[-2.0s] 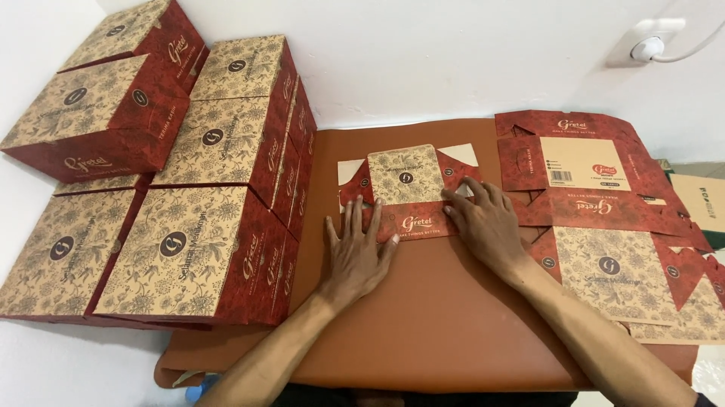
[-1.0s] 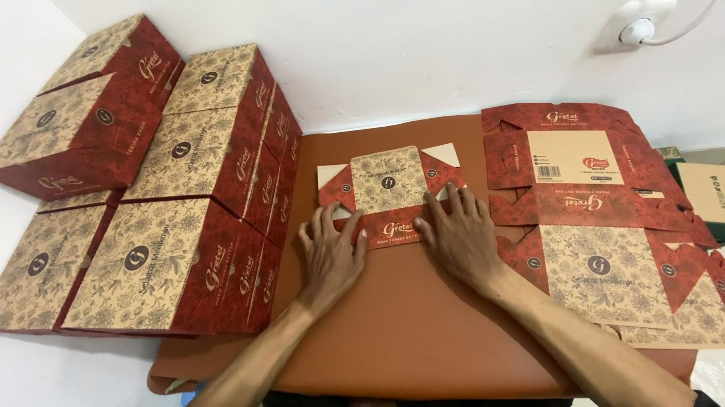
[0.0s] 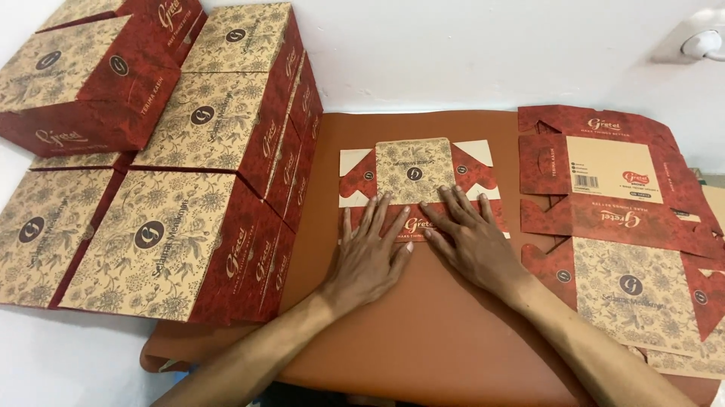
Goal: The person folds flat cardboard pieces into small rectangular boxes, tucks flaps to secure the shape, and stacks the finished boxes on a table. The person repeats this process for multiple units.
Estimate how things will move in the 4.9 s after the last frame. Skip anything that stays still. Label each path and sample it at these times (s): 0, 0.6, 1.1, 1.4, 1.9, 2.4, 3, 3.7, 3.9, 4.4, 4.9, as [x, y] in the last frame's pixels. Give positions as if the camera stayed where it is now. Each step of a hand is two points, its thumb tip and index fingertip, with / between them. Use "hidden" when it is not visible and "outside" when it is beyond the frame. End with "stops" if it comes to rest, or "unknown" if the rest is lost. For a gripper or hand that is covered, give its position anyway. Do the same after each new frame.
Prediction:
red and tan floral cardboard box: [417, 190] [414, 191] [417, 198] [414, 202] [415, 211] [418, 201] [421, 192] [412, 207] [419, 214] [415, 214] [399, 222]
left hand: [408, 246]/[408, 211] [407, 250]/[405, 214] [391, 238]/[374, 203] [397, 233]/[370, 190] [388, 229]/[365, 203] [382, 219]/[368, 193] [375, 220]/[334, 168] [353, 228]/[378, 224] [358, 233]/[378, 227] [402, 259]/[425, 233] [410, 254]/[392, 216]
right hand: [423, 234]/[421, 208] [426, 231]/[434, 203] [452, 222]/[464, 196] [456, 213]/[475, 176] [457, 213]/[457, 187] [458, 210]/[469, 170] [464, 200]/[515, 144] [471, 258]/[448, 230] [451, 251]/[451, 234] [438, 236]/[435, 203] [425, 258]/[417, 242]

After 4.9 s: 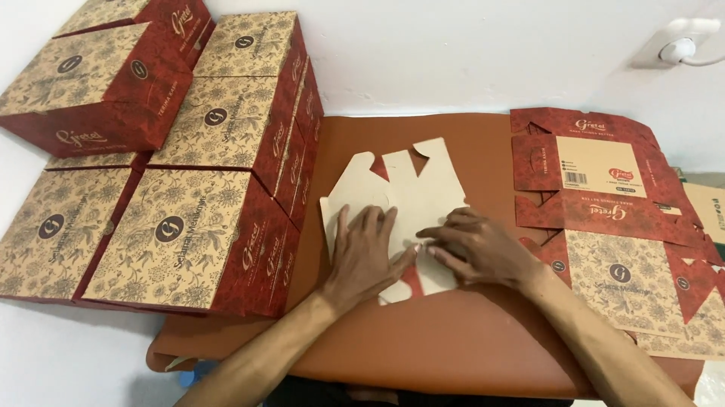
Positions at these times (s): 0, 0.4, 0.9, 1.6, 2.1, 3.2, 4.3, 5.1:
red and tan floral cardboard box: [402, 217] [425, 244] [426, 228] [422, 209] [419, 207] [418, 218] stops
left hand: [414, 246]/[395, 212] [403, 271]/[424, 234] [413, 275]/[418, 247] [401, 233]/[413, 220] [414, 254]/[420, 218] [429, 290]/[433, 253] [424, 278]/[433, 250] [393, 231]/[370, 198]
right hand: [428, 250]/[420, 236] [442, 241]/[428, 219] [445, 216]/[434, 197] [488, 205]/[475, 197] [444, 252]/[449, 221] [476, 203]/[471, 187] [453, 215]/[450, 212] [438, 246]/[443, 224]

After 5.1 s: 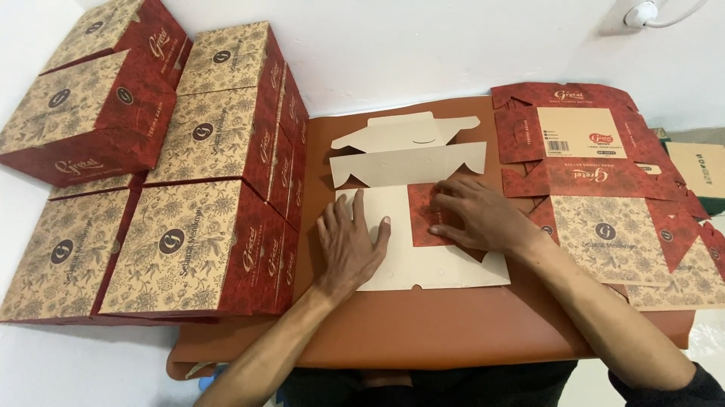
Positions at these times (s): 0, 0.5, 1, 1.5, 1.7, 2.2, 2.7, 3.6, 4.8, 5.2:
red and tan floral cardboard box: [412, 206] [412, 210] [411, 206] [411, 206] [411, 207] [415, 204] [421, 209] [468, 146] [443, 173] [442, 175]
left hand: [385, 222]/[360, 193] [382, 212]/[360, 185] [359, 204]/[363, 179] [392, 226]/[395, 200] [402, 236]/[395, 203] [413, 253]/[402, 207] [385, 260]/[402, 210] [418, 258]/[422, 220] [397, 216]/[392, 216] [403, 220]/[405, 208]
right hand: [431, 230]/[433, 209] [425, 229]/[433, 206] [425, 229]/[431, 202] [425, 232]/[415, 213] [426, 235]/[426, 194] [452, 192]/[452, 160] [460, 178]/[466, 141] [500, 143]/[513, 137] [440, 204]/[422, 199] [435, 212]/[421, 202]

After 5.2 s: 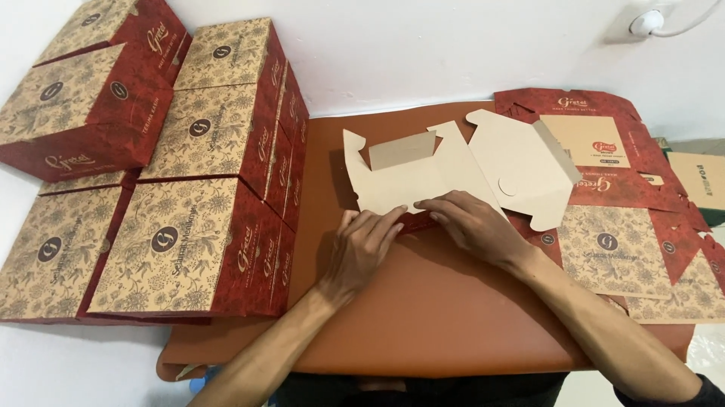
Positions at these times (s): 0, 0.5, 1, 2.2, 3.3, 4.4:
red and tan floral cardboard box: [442, 179] [442, 180] [446, 180] [445, 183] [412, 170] [416, 173]
left hand: [401, 224]/[403, 211] [397, 220]/[399, 212] [397, 222]/[397, 216] [421, 237]/[413, 226] [390, 222]/[390, 200] [401, 228]/[402, 207]
right hand: [434, 216]/[420, 205] [434, 214]/[420, 199] [437, 211]/[426, 201] [425, 230]/[418, 213] [441, 208]/[437, 199] [425, 214]/[421, 218]

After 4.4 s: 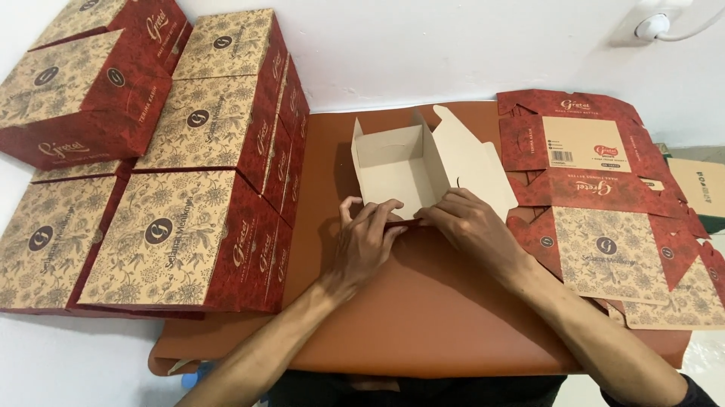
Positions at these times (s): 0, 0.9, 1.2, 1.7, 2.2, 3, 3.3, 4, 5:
red and tan floral cardboard box: [417, 172] [413, 170] [409, 171] [420, 180] [408, 194] [405, 178] [407, 182] [411, 168] [396, 176]
left hand: [400, 227]/[401, 205] [403, 228]/[405, 206] [406, 228]/[399, 202] [402, 239]/[405, 210] [356, 220]/[381, 205] [397, 220]/[392, 200] [401, 224]/[394, 203] [376, 213]/[398, 201] [392, 213]/[391, 200]
right hand: [424, 213]/[421, 217] [417, 226]/[423, 222] [425, 218]/[430, 209] [453, 201]/[463, 203] [481, 198]/[477, 180] [438, 219]/[455, 214] [427, 219]/[432, 210] [442, 198]/[442, 186] [426, 216]/[426, 209]

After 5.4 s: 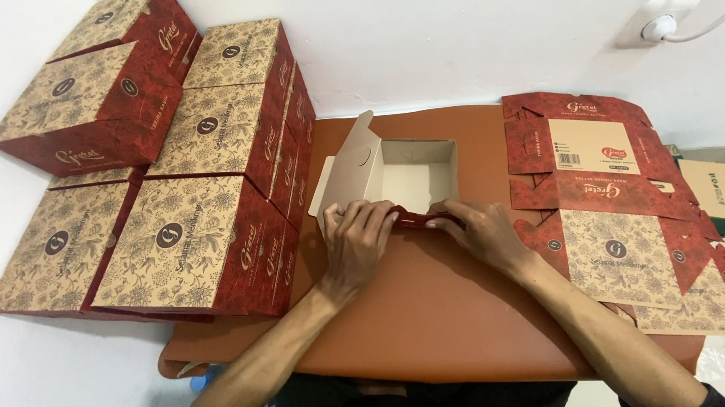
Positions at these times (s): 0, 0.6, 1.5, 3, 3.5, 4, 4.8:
red and tan floral cardboard box: [399, 181] [401, 181] [398, 190] [414, 204] [416, 210] [415, 209] [413, 205]
left hand: [397, 213]/[394, 205] [399, 223]/[416, 207] [404, 231]/[397, 228] [363, 202]/[361, 182] [364, 207]/[364, 175] [364, 223]/[371, 186] [398, 240]/[386, 201]
right hand: [432, 220]/[433, 213] [427, 223]/[429, 217] [420, 230]/[424, 226] [481, 181]/[486, 168] [464, 195]/[466, 166] [465, 203]/[450, 181] [432, 233]/[424, 193]

